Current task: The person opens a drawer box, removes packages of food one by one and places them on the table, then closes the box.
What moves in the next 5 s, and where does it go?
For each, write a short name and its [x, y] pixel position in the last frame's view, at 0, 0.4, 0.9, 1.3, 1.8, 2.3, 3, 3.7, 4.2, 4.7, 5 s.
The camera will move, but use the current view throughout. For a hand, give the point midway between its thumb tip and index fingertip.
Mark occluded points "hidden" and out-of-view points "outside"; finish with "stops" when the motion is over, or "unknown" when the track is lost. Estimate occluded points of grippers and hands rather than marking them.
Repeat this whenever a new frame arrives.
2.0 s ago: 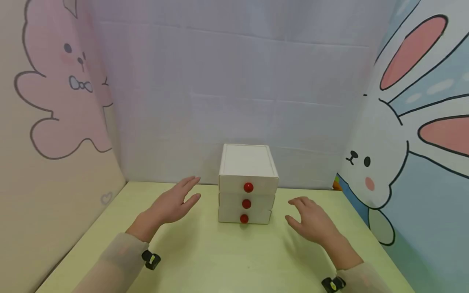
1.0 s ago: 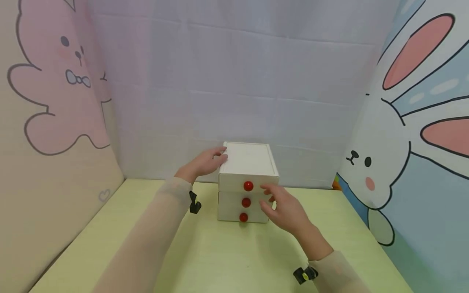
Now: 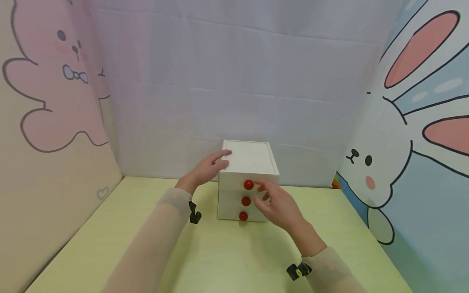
right hand: [253, 191] [250, 190] [248, 189] [248, 189] [247, 187] [245, 186] [244, 187] [244, 188] [243, 191] stops

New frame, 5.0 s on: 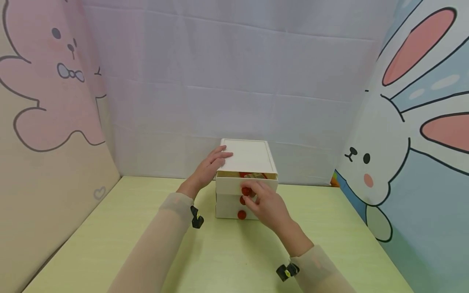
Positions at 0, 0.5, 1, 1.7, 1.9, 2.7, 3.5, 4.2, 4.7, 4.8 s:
white top drawer with red knob: [246, 187] [246, 188] [247, 189] [247, 190] [247, 191] [247, 194] [247, 198] [247, 201] stops
right hand: [241, 193] [241, 195] [241, 195] [241, 197] [241, 197] [241, 201] [242, 205] [243, 208] stops

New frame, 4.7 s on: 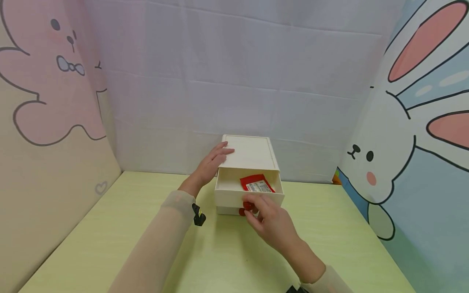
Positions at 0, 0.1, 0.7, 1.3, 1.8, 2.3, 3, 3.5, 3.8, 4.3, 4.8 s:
white top drawer with red knob: [248, 200] [249, 200] [249, 202] [249, 204] [249, 208] [250, 209] [251, 211] stops
right hand: [243, 207] [243, 208] [244, 210] [244, 213] [244, 216] [245, 218] [247, 220] [246, 223] [245, 224] [245, 226] [253, 205]

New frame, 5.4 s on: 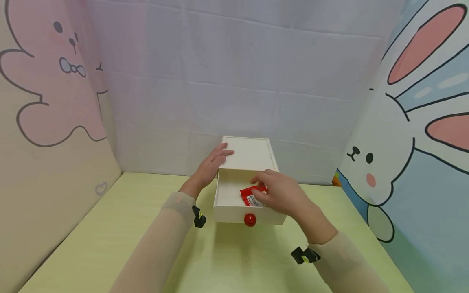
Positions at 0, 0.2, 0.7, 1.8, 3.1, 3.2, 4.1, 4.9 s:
red food packet with white label: [254, 196] [254, 196] [251, 196] [251, 195] [296, 163] [299, 162] [302, 184] [292, 194]
right hand: [253, 190] [250, 192] [247, 195] [255, 188] [306, 159] [309, 159] [310, 182] [295, 198]

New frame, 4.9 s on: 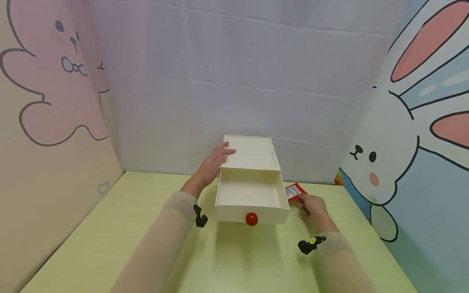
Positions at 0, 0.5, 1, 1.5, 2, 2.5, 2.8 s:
right hand: [297, 197] [293, 199] [289, 197] [288, 199] [296, 181] [291, 174] [283, 183]

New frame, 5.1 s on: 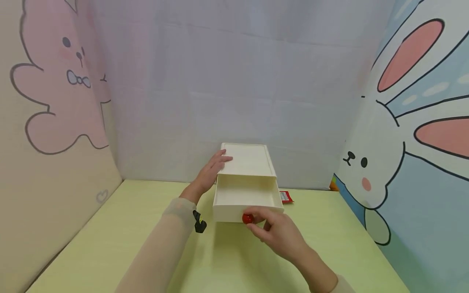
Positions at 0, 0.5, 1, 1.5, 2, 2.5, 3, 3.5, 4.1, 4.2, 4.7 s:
white top drawer with red knob: [248, 214] [247, 210] [247, 205] [247, 200] [248, 196] [247, 194] [247, 192] [247, 189] [247, 188] stops
right hand: [244, 221] [243, 217] [244, 212] [244, 206] [244, 202] [243, 200] [243, 198] [242, 195] [242, 193] stops

